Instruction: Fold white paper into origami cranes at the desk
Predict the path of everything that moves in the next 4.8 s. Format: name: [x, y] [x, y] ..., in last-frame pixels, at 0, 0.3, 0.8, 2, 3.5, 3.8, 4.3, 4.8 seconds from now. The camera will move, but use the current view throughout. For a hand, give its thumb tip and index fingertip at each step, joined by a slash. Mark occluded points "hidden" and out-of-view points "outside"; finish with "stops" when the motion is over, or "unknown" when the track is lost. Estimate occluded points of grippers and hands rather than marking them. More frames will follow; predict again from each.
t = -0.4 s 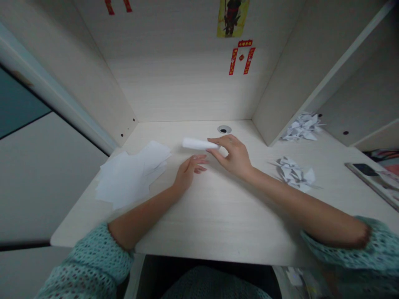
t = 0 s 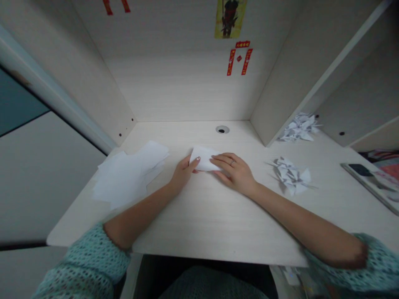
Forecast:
white square paper sheet: [206, 159] [205, 158] [207, 160] [213, 165] [208, 162] [207, 157] [208, 160] [207, 161]
left hand: [201, 158]/[203, 159] [200, 159]/[202, 155] [201, 161]/[203, 157] [208, 165]/[204, 156] [199, 158]/[203, 163] [200, 161]/[202, 159] [211, 170]/[203, 151] [202, 160]/[200, 153]
right hand: [216, 175]/[210, 162] [221, 173]/[209, 164] [216, 175]/[214, 162] [214, 175]/[214, 157] [222, 168]/[218, 166] [221, 164]/[220, 163] [220, 165]/[219, 165] [218, 165]/[217, 167]

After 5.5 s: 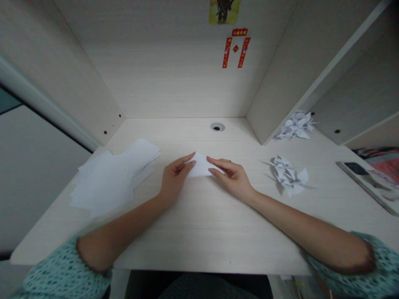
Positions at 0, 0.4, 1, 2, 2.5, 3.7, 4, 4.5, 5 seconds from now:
white square paper sheet: [201, 166] [203, 169] [203, 170] [203, 172] [201, 175] [202, 159] [197, 157] stops
left hand: [195, 163]/[194, 154] [197, 166]/[196, 157] [198, 166]/[198, 157] [200, 167]/[199, 160] [201, 168]/[199, 161] [195, 152]/[194, 152] [188, 149]/[188, 149] [187, 152]/[187, 155] [194, 155]/[192, 152]
right hand: [211, 171]/[207, 159] [210, 173]/[206, 159] [211, 173]/[206, 159] [212, 171]/[205, 160] [211, 172]/[203, 162] [196, 158]/[195, 160] [200, 158]/[203, 166] [200, 159]/[204, 169] [196, 165]/[201, 172]

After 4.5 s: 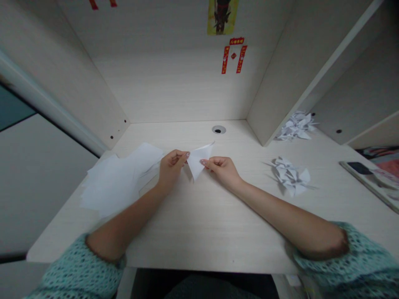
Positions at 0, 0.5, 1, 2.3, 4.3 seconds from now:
left hand: [190, 154]/[189, 157] [196, 156]/[194, 154] [202, 165]/[201, 169] [201, 162]/[199, 167] [197, 162]/[198, 163]
right hand: [202, 161]/[206, 170] [199, 166]/[204, 173] [202, 162]/[209, 173] [215, 149]/[217, 156] unknown

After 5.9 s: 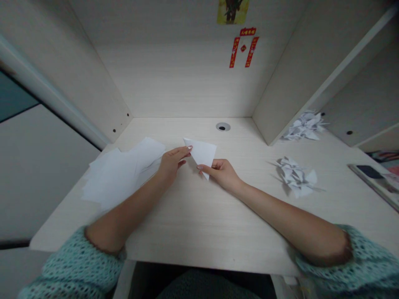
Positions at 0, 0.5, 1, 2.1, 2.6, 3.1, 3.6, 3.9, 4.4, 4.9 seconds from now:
left hand: [191, 147]/[191, 150] [185, 143]/[185, 146] [181, 142]/[179, 150] [197, 155]/[198, 157] [194, 152]/[195, 156] [188, 147]/[189, 153] [191, 150]/[192, 151] [201, 157]/[204, 160] [197, 158]/[200, 156] [190, 149]/[191, 154]
right hand: [198, 167]/[200, 174] [198, 168]/[201, 176] [198, 169]/[201, 176] [203, 164]/[202, 169] [200, 167]/[201, 172] [201, 165]/[201, 171] [210, 155]/[211, 159] [206, 160]/[210, 162] [217, 148]/[220, 156] [218, 149]/[223, 143]

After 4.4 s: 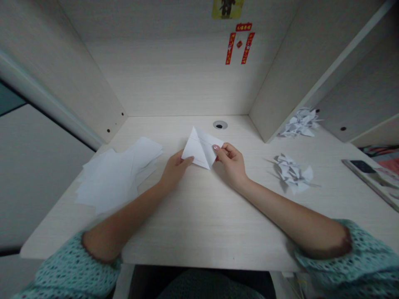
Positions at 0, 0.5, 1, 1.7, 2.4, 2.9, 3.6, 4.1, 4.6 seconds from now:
white square paper sheet: [201, 148] [201, 147] [195, 149] [200, 146] [198, 155] [199, 157] [199, 162] [199, 163] [197, 165]
left hand: [195, 157]/[197, 155] [187, 148]/[188, 153] [179, 146]/[180, 150] [179, 151]/[180, 158] [195, 154]/[192, 145] [197, 156]/[195, 146] [198, 158]/[197, 147] [198, 157]/[198, 150] [197, 157]/[199, 156]
right hand: [214, 146]/[218, 155] [216, 147]/[221, 141] [200, 168]/[201, 148] [214, 148]/[211, 153] [207, 156]/[205, 151] [208, 157]/[206, 146] [206, 160]/[200, 152] stops

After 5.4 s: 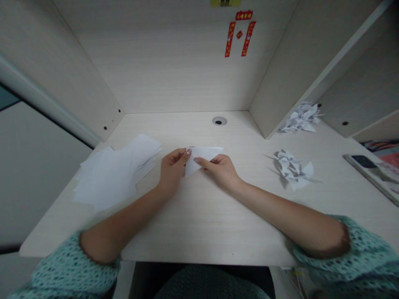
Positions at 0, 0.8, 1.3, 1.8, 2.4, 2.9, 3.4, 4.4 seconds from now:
left hand: [193, 151]/[194, 157] [187, 149]/[184, 158] [189, 149]/[190, 153] [202, 160]/[199, 166] [201, 160]/[198, 166] [201, 160]/[198, 165] [201, 161]/[198, 165] [191, 149]/[191, 153]
right hand: [197, 159]/[198, 163] [197, 160]/[204, 166] [197, 160]/[205, 169] [201, 156]/[205, 165] [212, 145]/[215, 154] [214, 143]/[216, 147] [224, 137]/[222, 145] [197, 163]/[200, 168]

